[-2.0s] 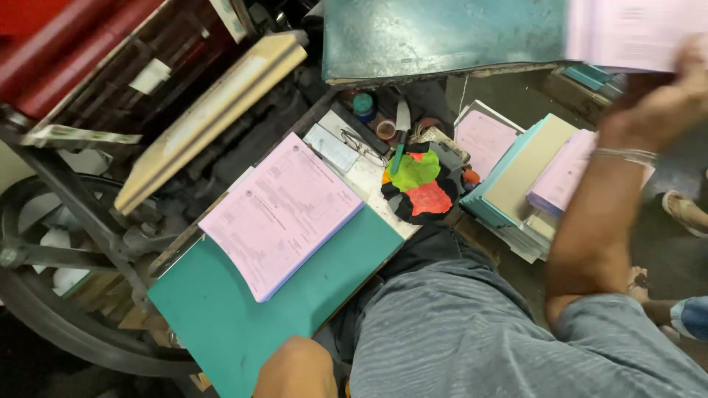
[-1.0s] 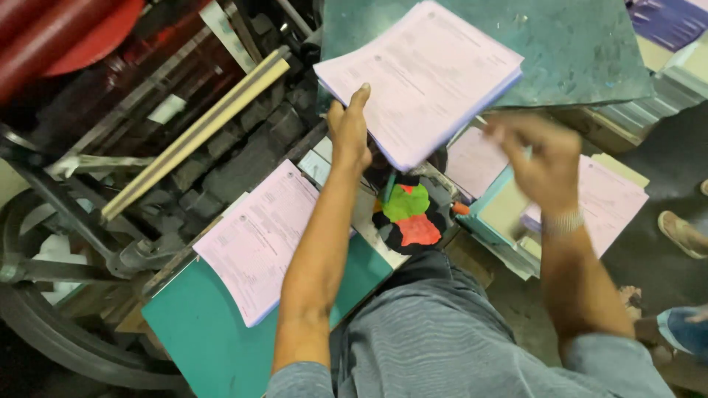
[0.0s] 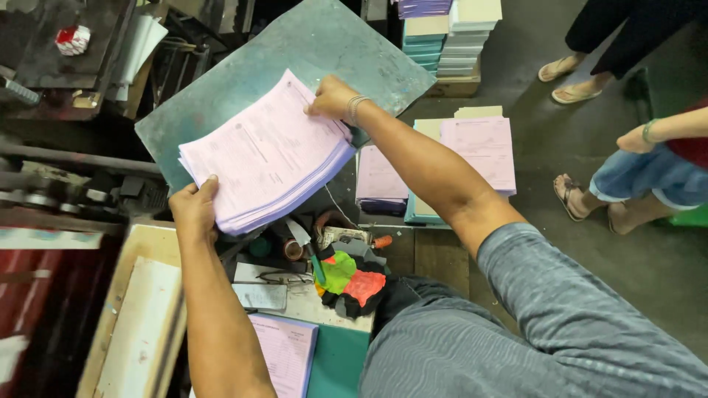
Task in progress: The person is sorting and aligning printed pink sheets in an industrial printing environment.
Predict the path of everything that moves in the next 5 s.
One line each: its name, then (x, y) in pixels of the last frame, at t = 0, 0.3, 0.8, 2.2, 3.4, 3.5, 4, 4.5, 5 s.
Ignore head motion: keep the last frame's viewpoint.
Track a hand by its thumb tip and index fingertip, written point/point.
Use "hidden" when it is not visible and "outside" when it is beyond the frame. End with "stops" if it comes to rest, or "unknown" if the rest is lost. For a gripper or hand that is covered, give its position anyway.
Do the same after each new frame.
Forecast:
stack of pink and blue printed sheets: (265, 153) (275, 160) (238, 129) (220, 138) (260, 168) (262, 168) (272, 172) (260, 169) (210, 169)
left hand: (212, 176)/(213, 175) (234, 181)/(225, 181) (188, 185)/(193, 175) (177, 207)/(173, 188) (215, 217)/(211, 204) (215, 216)/(209, 200) (217, 203)/(210, 200) (202, 198)/(199, 195) (173, 234)/(88, 224)
right hand: (305, 113)/(317, 109) (293, 123)/(303, 109) (285, 82)/(278, 74) (261, 96)/(256, 90) (268, 119)/(252, 104) (270, 115)/(261, 98) (284, 130)/(289, 118) (267, 124)/(267, 119) (253, 117)/(242, 97)

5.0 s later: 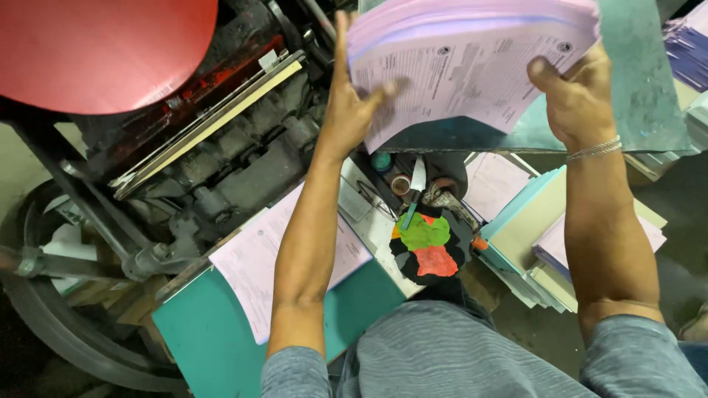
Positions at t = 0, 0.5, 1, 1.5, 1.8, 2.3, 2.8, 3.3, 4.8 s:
stack of pink and blue printed sheets: (465, 66) (472, 66) (465, 71) (461, 64) (454, 63) (444, 109) (449, 120) (456, 112) (464, 65)
left hand: (392, 88)/(344, 22) (406, 70)/outside (391, 62)/(360, 13) (389, 75)/(371, 41) (383, 100)/(362, 61) (381, 110)/(384, 94) (379, 101)/(388, 79) (399, 97)/(387, 88) (396, 89)/(364, 35)
right hand: (537, 58)/(549, 34) (551, 49)/outside (554, 58)/(577, 24) (519, 56)/(537, 29) (511, 71)/(518, 44) (495, 88)/(487, 54) (505, 103)/(513, 99) (502, 86)/(514, 97) (533, 70)/(567, 21)

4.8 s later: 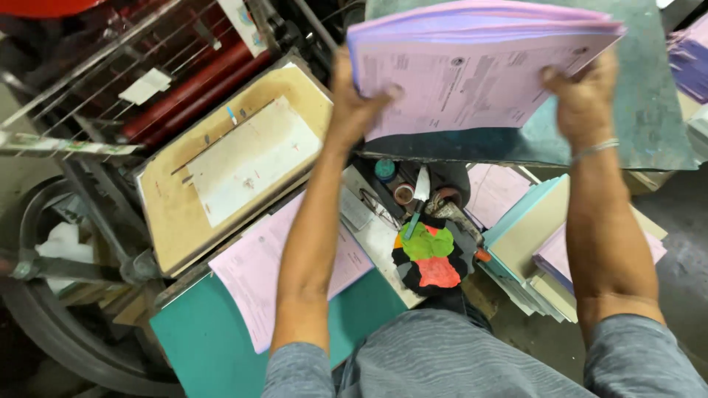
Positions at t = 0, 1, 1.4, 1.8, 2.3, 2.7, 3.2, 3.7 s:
stack of pink and blue printed sheets: (470, 69) (432, 103) (440, 120) (444, 122) (456, 123) (464, 133) (467, 113) (480, 107)
left hand: (402, 91)/(372, 37) (374, 113)/(372, 109) (379, 108)/(380, 103) (386, 90)/(393, 67) outside/(447, 19) (446, 56)/(423, 29) (355, 112)/(337, 83) (304, 322)/(239, 300)
right hand: (539, 74)/(573, 26) (491, 92)/(488, 74) (498, 92)/(500, 70) (507, 95)/(520, 65) (517, 102)/(529, 78) (524, 102)/(537, 77) (533, 87)/(539, 66) (515, 127)/(520, 125)

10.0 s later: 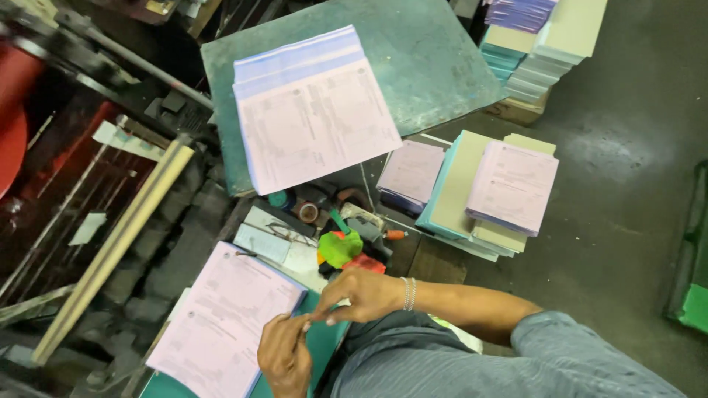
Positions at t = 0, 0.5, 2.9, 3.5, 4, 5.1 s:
pink printed sheet: hidden hidden (129, 256) hidden hidden (193, 355)
pink printed sheet: hidden hidden hidden (272, 156) (256, 165) (116, 267)
left hand: (304, 323)/(304, 318) outside unknown
right hand: (330, 324)/(317, 319) (319, 177)/(305, 176) (170, 235)/(154, 236) (286, 186)/(274, 182) (314, 176)/(308, 180) (150, 234)/(139, 235)

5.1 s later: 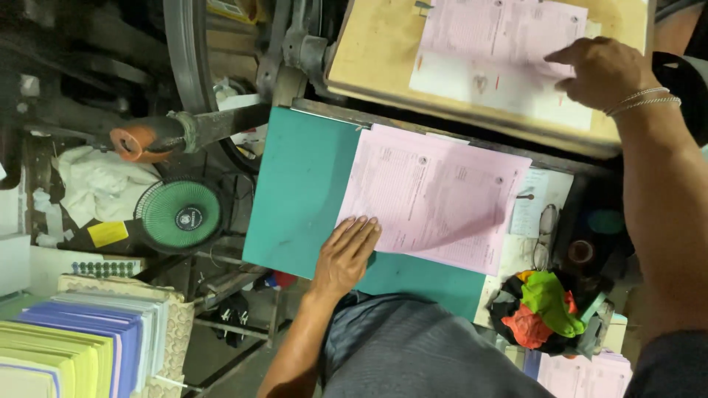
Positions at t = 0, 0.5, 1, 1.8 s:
pink printed sheet: (434, 197) (448, 201) (454, 204) hidden
pink printed sheet: (503, 35) hidden hidden (452, 205)
pink printed sheet: hidden outside outside (521, 54)
left hand: (367, 247)/(377, 229) (433, 257)/(426, 230) (610, 253)/(625, 248) (375, 228)/(389, 215)
right hand: (566, 77)/(561, 59) (683, 272)/outside (701, 316)/(698, 306) (583, 97)/(583, 93)

